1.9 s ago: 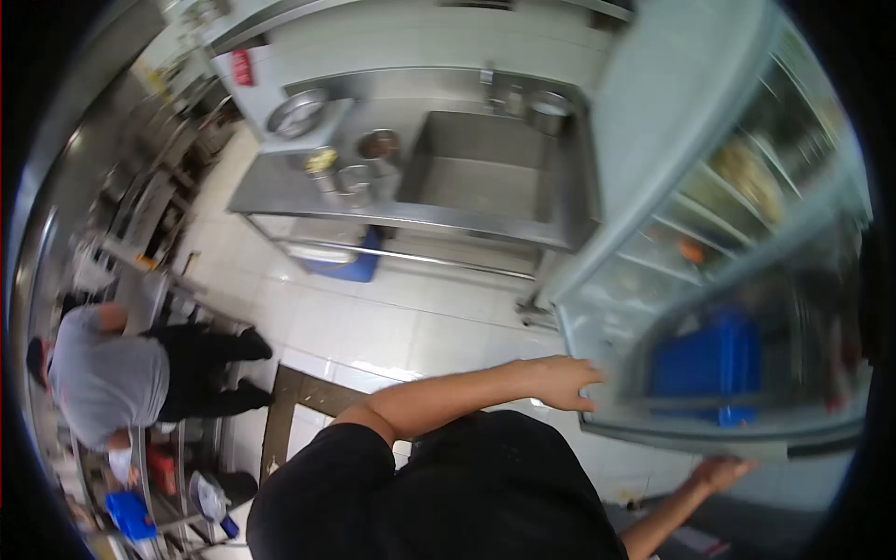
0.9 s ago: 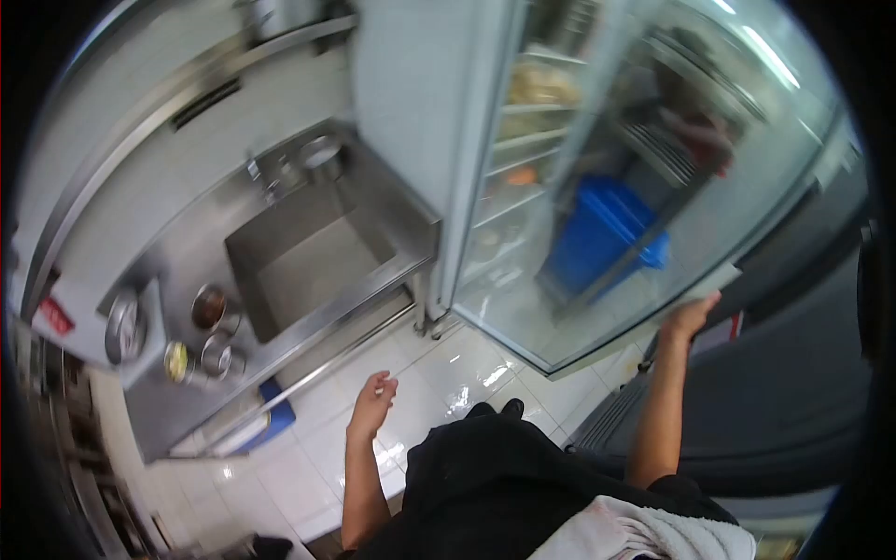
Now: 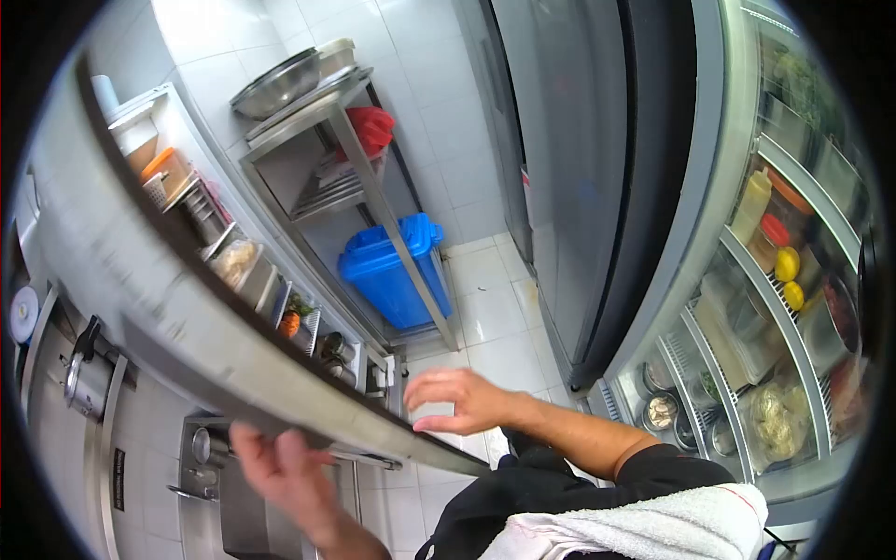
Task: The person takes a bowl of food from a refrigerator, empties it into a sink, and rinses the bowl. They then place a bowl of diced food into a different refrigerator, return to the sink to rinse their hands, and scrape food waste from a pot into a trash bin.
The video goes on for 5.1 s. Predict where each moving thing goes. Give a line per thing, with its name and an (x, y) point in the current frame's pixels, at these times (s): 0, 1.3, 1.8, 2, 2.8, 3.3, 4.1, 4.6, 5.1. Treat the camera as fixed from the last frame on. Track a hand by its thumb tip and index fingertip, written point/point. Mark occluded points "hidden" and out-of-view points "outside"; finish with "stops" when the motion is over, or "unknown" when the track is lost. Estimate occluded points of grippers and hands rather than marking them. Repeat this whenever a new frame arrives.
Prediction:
glass refrigerator door: (224, 350) (267, 359) (253, 307) (253, 307) hidden hidden hidden hidden hidden
solid grey freezer door: (581, 182) (581, 182) (581, 182) (626, 148) (474, 114) (439, 131) (436, 102) (434, 97) (422, 90)
left hand: (278, 433)/(257, 409) (384, 352)/(269, 342) (582, 156)/(564, 135) (603, 124)/(583, 118) (439, 130)/(454, 129) (407, 144)/(383, 137) (383, 140)/(374, 135) (380, 136)/(370, 130) (370, 145)/(360, 143)
right hand: (422, 409)/(423, 395) (466, 167)/(461, 163) (516, 241)/(515, 245) (555, 283)/(553, 283) (571, 258)/(580, 259) (557, 261)/(564, 257) (528, 210)/(540, 205) (536, 150)/(548, 132) (557, 78)/(574, 65)

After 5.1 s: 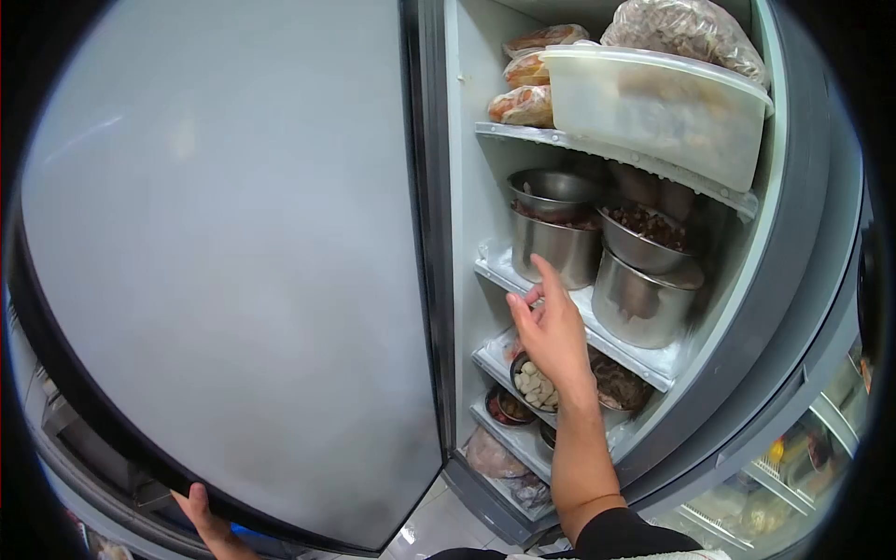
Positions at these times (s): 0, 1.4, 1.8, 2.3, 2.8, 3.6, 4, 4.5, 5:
solid grey freezer door: (238, 273) (283, 328) (271, 324) (275, 309) (276, 303) (289, 395) (271, 409) (281, 395) hidden
steel bowl of diced meat: (645, 238) (614, 227) (514, 357) (548, 365) (609, 363) stops
left hand: (194, 488)/(171, 448) (165, 457)/(174, 438) (167, 456)/(174, 433) (165, 451)/(174, 430) (168, 452)/(174, 428) (158, 445)/(162, 423) stops
right hand: (514, 302)/(537, 264) (625, 266)/(640, 260) (535, 409)/(554, 393) (546, 401)/(560, 396) (596, 391)/(611, 379) (626, 285)/(661, 276) (632, 275)/(670, 272) (632, 278)/(670, 272) (636, 283)/(671, 283)

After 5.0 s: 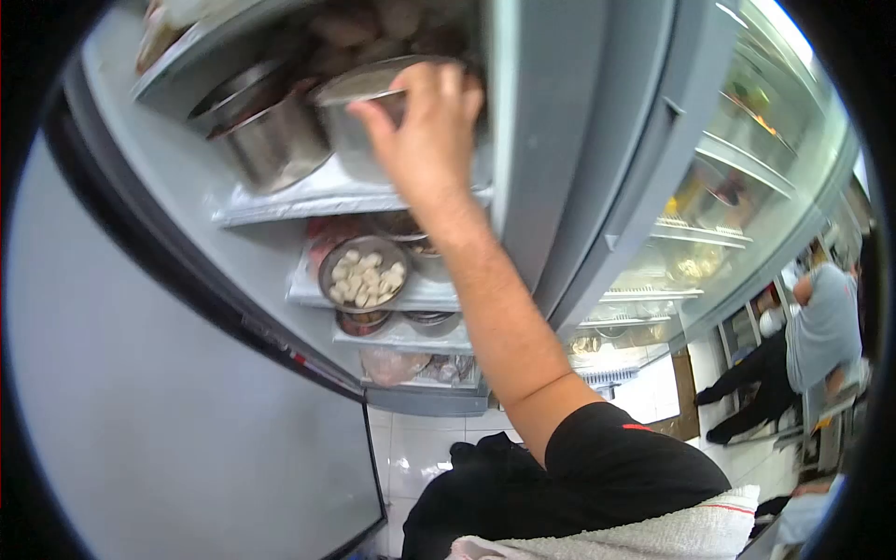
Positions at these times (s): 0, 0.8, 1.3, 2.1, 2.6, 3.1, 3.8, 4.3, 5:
steel pot of white food: (392, 123) (397, 103) (396, 97) (398, 94) (398, 97) (382, 117) (361, 131) (324, 192) (389, 402)
right hand: (362, 112)/(408, 84) (360, 113)/(405, 91) (362, 111)/(405, 90) (360, 115)/(405, 90) (359, 113)/(405, 90) (352, 110)/(397, 90) (339, 110)/(391, 90) (335, 272)/(366, 241) (456, 377)/(428, 371)

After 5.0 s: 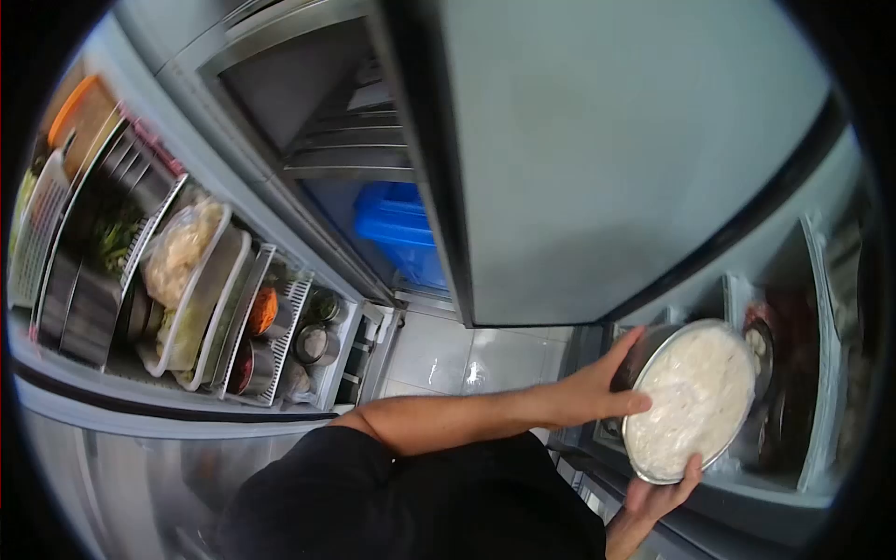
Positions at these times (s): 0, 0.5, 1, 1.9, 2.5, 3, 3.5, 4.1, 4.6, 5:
solid grey freezer door: (602, 154) (568, 163) (569, 181) (544, 319) stops
steel pot of white food: (686, 399) (497, 374) (400, 349) (409, 357) (322, 344) (303, 346) stops
left hand: (650, 406)/(640, 333) (462, 211)/(406, 148) (473, 313)/(426, 237) (364, 359)/(376, 363) (306, 365)/(307, 366) (288, 361)/(288, 357) (282, 363)/(284, 360) (287, 359)/(287, 356) (289, 352)/(296, 346) (288, 350)/(294, 344)
right hand: (702, 465)/(692, 430) (519, 403)/(516, 377) (422, 372)/(415, 369) (423, 354)/(440, 338) (334, 328)/(344, 320) (301, 312)/(308, 309) (303, 316)/(309, 314) (304, 313)/(307, 314) (324, 318)/(322, 335) (315, 315)/(311, 330)

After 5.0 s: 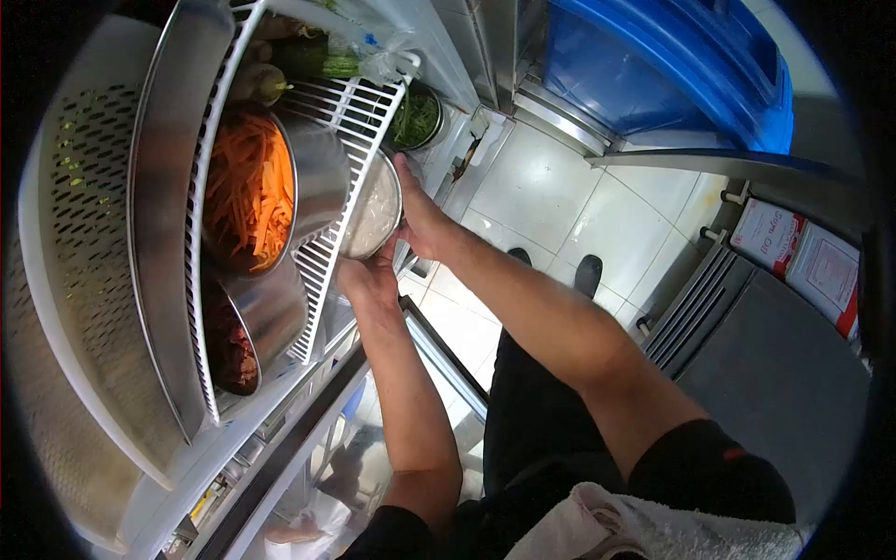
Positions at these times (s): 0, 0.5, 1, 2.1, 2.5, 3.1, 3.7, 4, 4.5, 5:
glass refrigerator door: (329, 462) (329, 462) (329, 462) (329, 462) outside outside (119, 314) (159, 278) (171, 224) (144, 277)
left hand: (330, 235)/(341, 212) (324, 247)/(347, 216) (335, 270)/(355, 246) (560, 498)/(525, 512) (579, 498)/(545, 499) (615, 414)/(592, 401) (614, 427)/(606, 416) (626, 412)/(624, 405) (516, 462)/(517, 454) (571, 435)/(571, 427)
right hand: (399, 158)/(378, 175) (438, 163)/(415, 187) (475, 177)/(457, 199) (753, 193)/(753, 194) (750, 203)/(746, 196) (746, 430)/(706, 395) outside outside unknown

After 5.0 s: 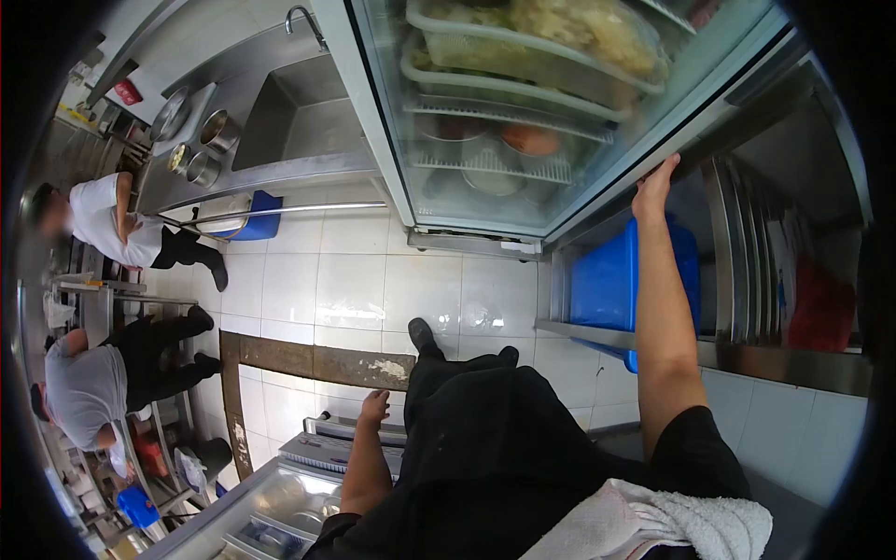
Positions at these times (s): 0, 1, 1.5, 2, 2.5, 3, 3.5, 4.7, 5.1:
glass refrigerator door: (525, 98) (507, 80) (507, 80) hidden hidden hidden hidden hidden hidden
round metal sink strainer: hidden hidden (335, 140) (335, 140) (335, 140) (334, 138) (336, 139) (239, 159) (176, 266)
left hand: (387, 390)/(387, 390) (355, 386)/(359, 387) (280, 261)/(285, 261) (228, 190)/(228, 188) (230, 248)/(228, 248) (244, 252)/(240, 251) (253, 269)/(249, 270) (298, 391)/(305, 392) (288, 406)/(298, 406)
right hand: (678, 156)/(659, 146) (520, 292)/(526, 294) (318, 187)/(321, 189) (323, 144)/(326, 142) (328, 146)/(331, 143) (327, 146)/(329, 142) (330, 143)/(330, 141) (237, 173)/(229, 169) (178, 272)/(171, 274)

